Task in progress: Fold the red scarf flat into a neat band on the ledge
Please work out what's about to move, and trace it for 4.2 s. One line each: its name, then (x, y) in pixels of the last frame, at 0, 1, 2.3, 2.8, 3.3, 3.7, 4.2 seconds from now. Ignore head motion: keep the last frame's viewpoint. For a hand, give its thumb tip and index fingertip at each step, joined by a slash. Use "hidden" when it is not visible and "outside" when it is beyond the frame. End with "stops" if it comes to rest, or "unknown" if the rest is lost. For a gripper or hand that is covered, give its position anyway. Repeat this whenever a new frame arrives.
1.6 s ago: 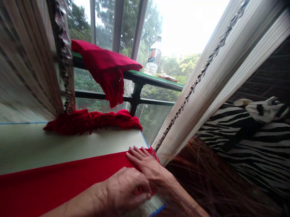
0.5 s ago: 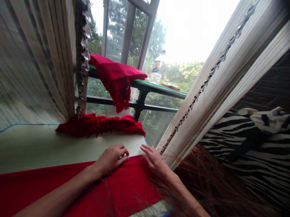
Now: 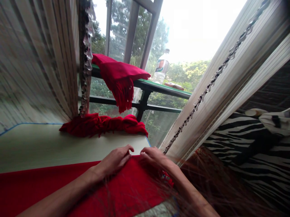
long red fringed scarf folded into a band: (102, 188) (99, 183) (37, 190) (24, 203) (57, 203) (79, 177) (73, 181)
left hand: (131, 154)/(133, 153) (131, 148)/(128, 149) (99, 199)/(111, 168) outside/(110, 175) outside (7, 175)/(15, 156) (72, 166)/(80, 148)
right hand: (142, 154)/(141, 155) (135, 155)/(135, 144) (127, 178)/(128, 158) (126, 172)/(125, 156) (129, 173)/(125, 162) (130, 161)/(131, 148) (123, 147)/(125, 138)

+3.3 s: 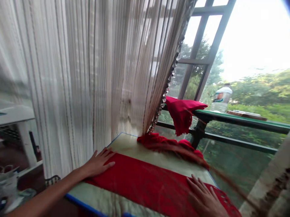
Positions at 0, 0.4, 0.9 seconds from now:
long red fringed scarf folded into a band: (145, 183) (153, 174) (150, 174)
left hand: (115, 162)/(116, 152) (124, 154)/(124, 146) (151, 163)/(153, 153)
right hand: (191, 198)/(186, 182) (192, 184)/(190, 172) (184, 166)/(183, 158)

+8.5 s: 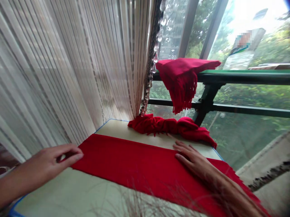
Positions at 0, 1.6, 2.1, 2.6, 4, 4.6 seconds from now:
long red fringed scarf folded into a band: (140, 168) (142, 159) (143, 158) (143, 159) (120, 163) (120, 163)
left hand: (86, 156)/(81, 160) (150, 196)/(152, 195) (152, 186)/(157, 193) (152, 189)/(156, 196) (154, 182)/(158, 160) (160, 205)/(172, 200)
right hand: (176, 156)/(172, 147) (176, 155)/(172, 149) (176, 155)/(172, 149) (177, 155)/(173, 154) (164, 165)/(156, 150) (162, 169)/(157, 150)

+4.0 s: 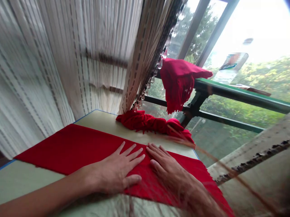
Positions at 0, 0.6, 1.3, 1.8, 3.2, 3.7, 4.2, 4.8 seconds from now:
left hand: (141, 181)/(146, 158) (145, 204)/(156, 198) (139, 163)/(140, 145) (143, 177)/(146, 152) (94, 137)/(103, 130) (93, 149)/(104, 135) (89, 150)/(100, 133) (91, 153)/(99, 135)
right hand: (151, 163)/(145, 147) (149, 167)/(146, 148) (148, 174)/(144, 150) (147, 192)/(145, 150) (153, 178)/(148, 152) (103, 154)/(106, 137) (93, 165)/(103, 139) (108, 169)/(116, 145)

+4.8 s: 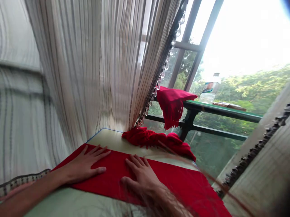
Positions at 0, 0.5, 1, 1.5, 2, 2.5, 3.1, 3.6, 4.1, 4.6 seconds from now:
left hand: (106, 168)/(110, 152) (98, 167)/(103, 151) (119, 127)/(120, 127) unknown
right hand: (122, 181)/(126, 160) (172, 179)/(171, 165) (152, 165)/(154, 153) (143, 164)/(144, 152) (204, 167)/(201, 160) (176, 186)/(173, 168) (152, 176)/(154, 158) (147, 171)/(150, 154) (181, 170)/(180, 160) (150, 170)/(150, 157)

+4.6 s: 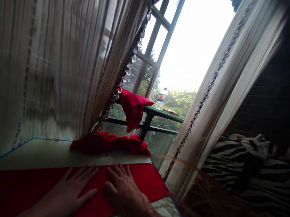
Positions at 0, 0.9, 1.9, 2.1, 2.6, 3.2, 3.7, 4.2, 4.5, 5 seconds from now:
right hand: (109, 183)/(110, 166) (108, 183)/(109, 166) (101, 188)/(102, 170) (102, 188)/(105, 170) (101, 188)/(105, 170) (103, 185)/(106, 168) (103, 189)/(105, 171) (102, 188)/(105, 170) (103, 186)/(106, 169) (105, 184)/(107, 168)

